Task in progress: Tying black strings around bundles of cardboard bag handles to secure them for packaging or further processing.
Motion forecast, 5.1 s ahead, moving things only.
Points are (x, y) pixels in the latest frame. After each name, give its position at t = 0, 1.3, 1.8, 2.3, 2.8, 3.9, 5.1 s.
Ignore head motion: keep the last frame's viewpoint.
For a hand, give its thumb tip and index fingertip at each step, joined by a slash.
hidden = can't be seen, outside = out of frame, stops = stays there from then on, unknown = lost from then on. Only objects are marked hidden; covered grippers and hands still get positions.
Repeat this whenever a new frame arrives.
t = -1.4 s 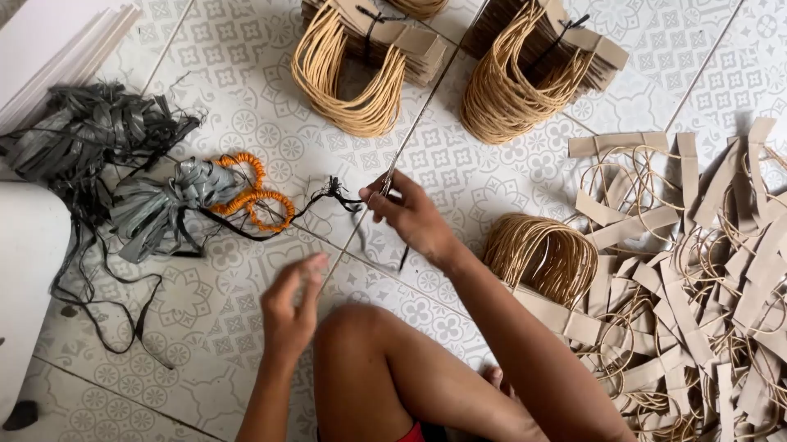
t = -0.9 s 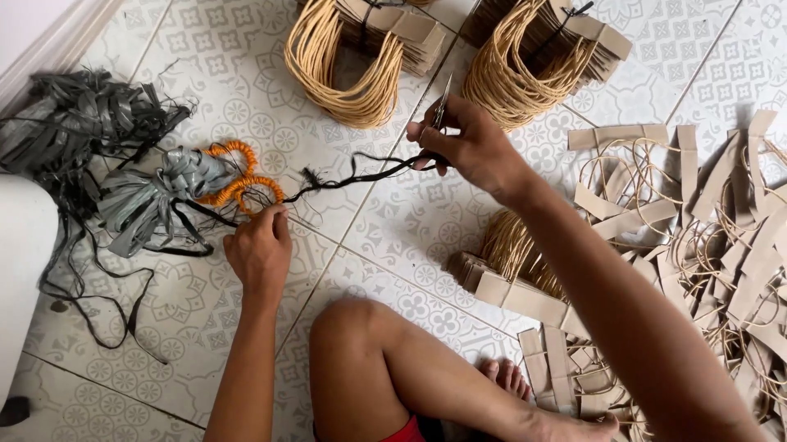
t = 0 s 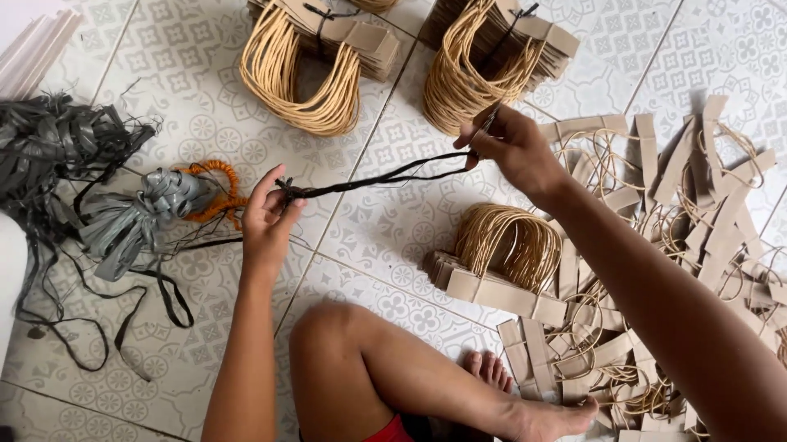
small metal scissors: (484, 125) (494, 108) (398, 193) (363, 222) (397, 175) (407, 161) (411, 204)
long black string: (369, 182) (410, 161) (371, 165) (338, 180) (365, 188) (371, 188) (357, 200)
left hand: (303, 201)/(285, 167) (377, 200)/(376, 198) (368, 188)/(366, 190) (318, 160)/(320, 163) (358, 199)/(360, 192) (368, 191)/(337, 179) (351, 210)/(367, 191)
right hand: (462, 132)/(467, 135) (480, 108)/(473, 113) (386, 207)/(373, 180) (353, 240)/(340, 221) (379, 187)/(371, 176) (389, 169)/(383, 163) (408, 218)/(405, 194)

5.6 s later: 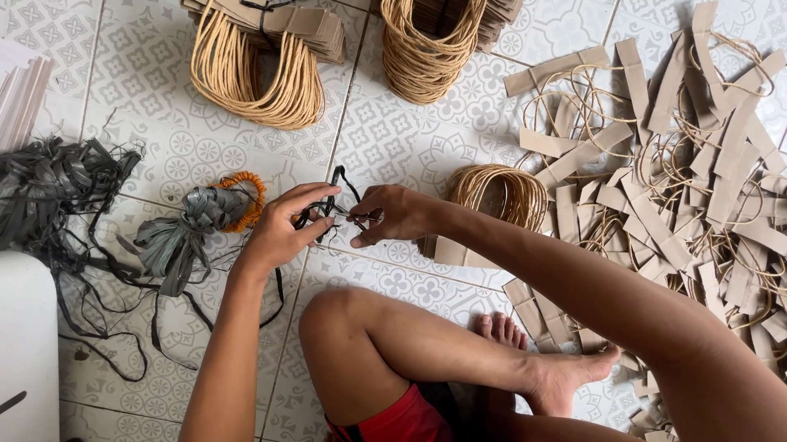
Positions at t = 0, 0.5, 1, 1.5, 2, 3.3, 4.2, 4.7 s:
small metal scissors: (359, 217) (354, 219) (358, 218) (357, 223) (356, 223) (357, 225) (366, 225) (385, 195)
long black string: (330, 203) (332, 207) (333, 203) (337, 204) (339, 205) (342, 218) (337, 211) (333, 206)
left hand: (331, 221)/(338, 191) (337, 228)/(341, 192) (332, 227)/(338, 186) (338, 231)/(341, 183) (342, 229)/(348, 181) (356, 240)/(365, 187) (333, 238)/(333, 168) (333, 241)/(325, 166)
right hand: (354, 246)/(348, 220) (352, 249)/(348, 231) (356, 245)/(353, 224) (353, 247)/(352, 238) (348, 244)/(354, 241) (352, 242)/(354, 244) (374, 261)/(369, 238) (365, 213)/(378, 195)

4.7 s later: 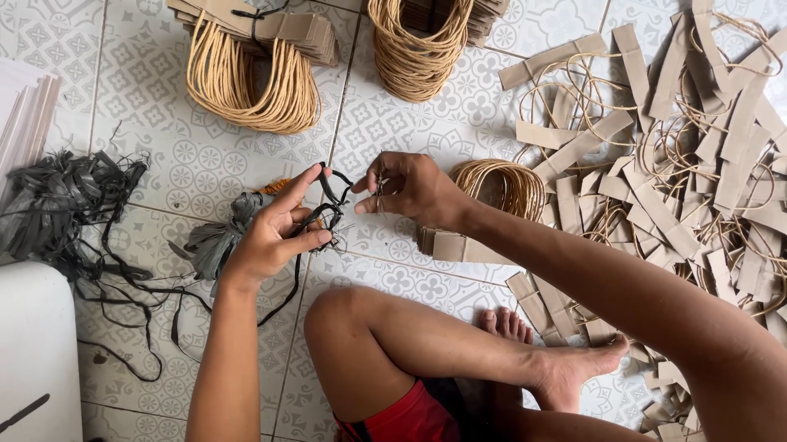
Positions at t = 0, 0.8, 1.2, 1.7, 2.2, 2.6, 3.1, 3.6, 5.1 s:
small metal scissors: (378, 193) (486, 42) (570, 16) (620, 8) (683, 65) (686, 96) (671, 79) (619, 70) (603, 72)
long black string: (328, 206) (326, 176) (298, 159) (331, 174) (367, 201) (382, 185) (398, 173) (435, 173) (414, 170)
left hand: (330, 240)/(318, 167) (275, 230)/(282, 217) (189, 225)/(205, 244) (222, 246)/(221, 249) (243, 256)/(243, 250) (239, 222)/(244, 227) (275, 224)/(273, 223) (399, 153)/(413, 129) (341, 170)/(346, 141)
right hand: (359, 211)/(371, 193) (447, 64)/(476, 51) (535, 25)/(564, 22) (585, 8)/outside (643, 74)/(670, 71) (644, 118)/(672, 105) (632, 89)/(657, 84) (584, 86)/(609, 74) (563, 105)/(586, 82)

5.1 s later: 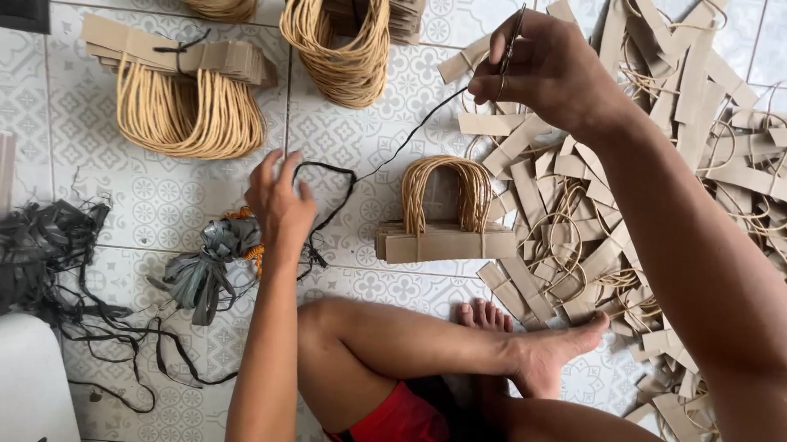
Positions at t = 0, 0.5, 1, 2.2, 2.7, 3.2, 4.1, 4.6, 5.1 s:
small metal scissors: (509, 52) (486, 24) (405, 153) (349, 136) (347, 148) (336, 147) (352, 176) (350, 183) (350, 182)
long black string: (349, 176) (347, 202) (330, 188) (310, 136) (330, 160) (338, 199) (326, 179) (338, 159) (345, 144)
left hand: (302, 185)/(301, 156) (375, 151)/(384, 148) (327, 119)/(346, 125) (322, 153)/(361, 156) (337, 195)/(363, 213) (282, 126)/(318, 140) (310, 89)/(344, 103) (325, 89)/(360, 99) (330, 86)/(365, 94)
right hand: (480, 89)/(495, 64) (455, 54)/(453, 16) (400, 184)/(390, 147) (334, 149)/(340, 130) (334, 165)/(344, 141) (328, 177)/(326, 143) (366, 207)/(355, 172) (352, 211)/(361, 186) (344, 204)/(358, 188)

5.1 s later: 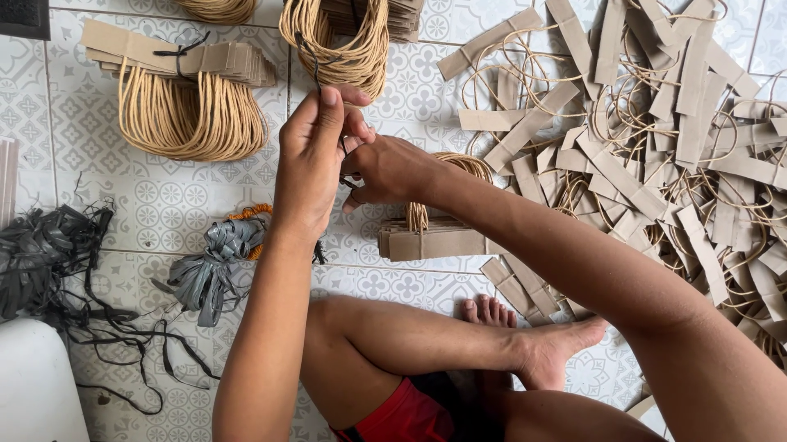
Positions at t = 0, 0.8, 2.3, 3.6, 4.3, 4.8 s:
small metal scissors: (349, 183) (359, 146) (358, 120) (382, 189) (366, 188) (370, 180)
long black string: (342, 147) (336, 181) (334, 148) (327, 151) (337, 155) (332, 158)
left hand: (325, 89)/(362, 96) (262, 170)/(277, 151) (349, 166)/(334, 172) (329, 180)/(336, 186) (353, 196)/(350, 199) (363, 197)/(364, 199)
right hand: (344, 206)/(357, 188) (334, 162)/(351, 149) (332, 150)/(347, 128) (387, 212)/(376, 198) (375, 209)/(370, 202) (371, 192)/(367, 183)

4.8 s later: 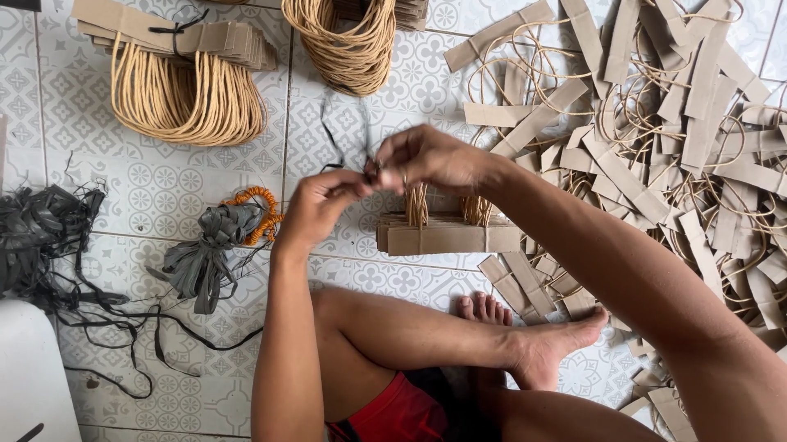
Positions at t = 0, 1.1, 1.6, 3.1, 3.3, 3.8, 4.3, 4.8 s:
small metal scissors: (375, 171) (366, 178) (508, 48) (457, 96) (443, 121) (402, 146) (401, 152) (377, 166)
long black string: (337, 147) (325, 194) (180, 263) stops
short black string piece: hidden hidden (311, 124) (383, 162) (395, 168) (370, 192) (363, 236) (383, 264)
left hand: (367, 188)/(368, 189) (325, 186)/(332, 182) (167, 169)/(163, 159) (295, 206)/(268, 170) (389, 171)/(395, 148) (363, 196)/(367, 175) (387, 185)/(381, 201) (407, 204)/(398, 192)
right hand: (376, 182)/(372, 173) (344, 226)/(344, 176) (471, 76)/(478, 22) (416, 152)/(417, 98) (416, 185)/(409, 135) (379, 192)/(377, 149) (379, 197)/(358, 155) (399, 188)/(378, 132)

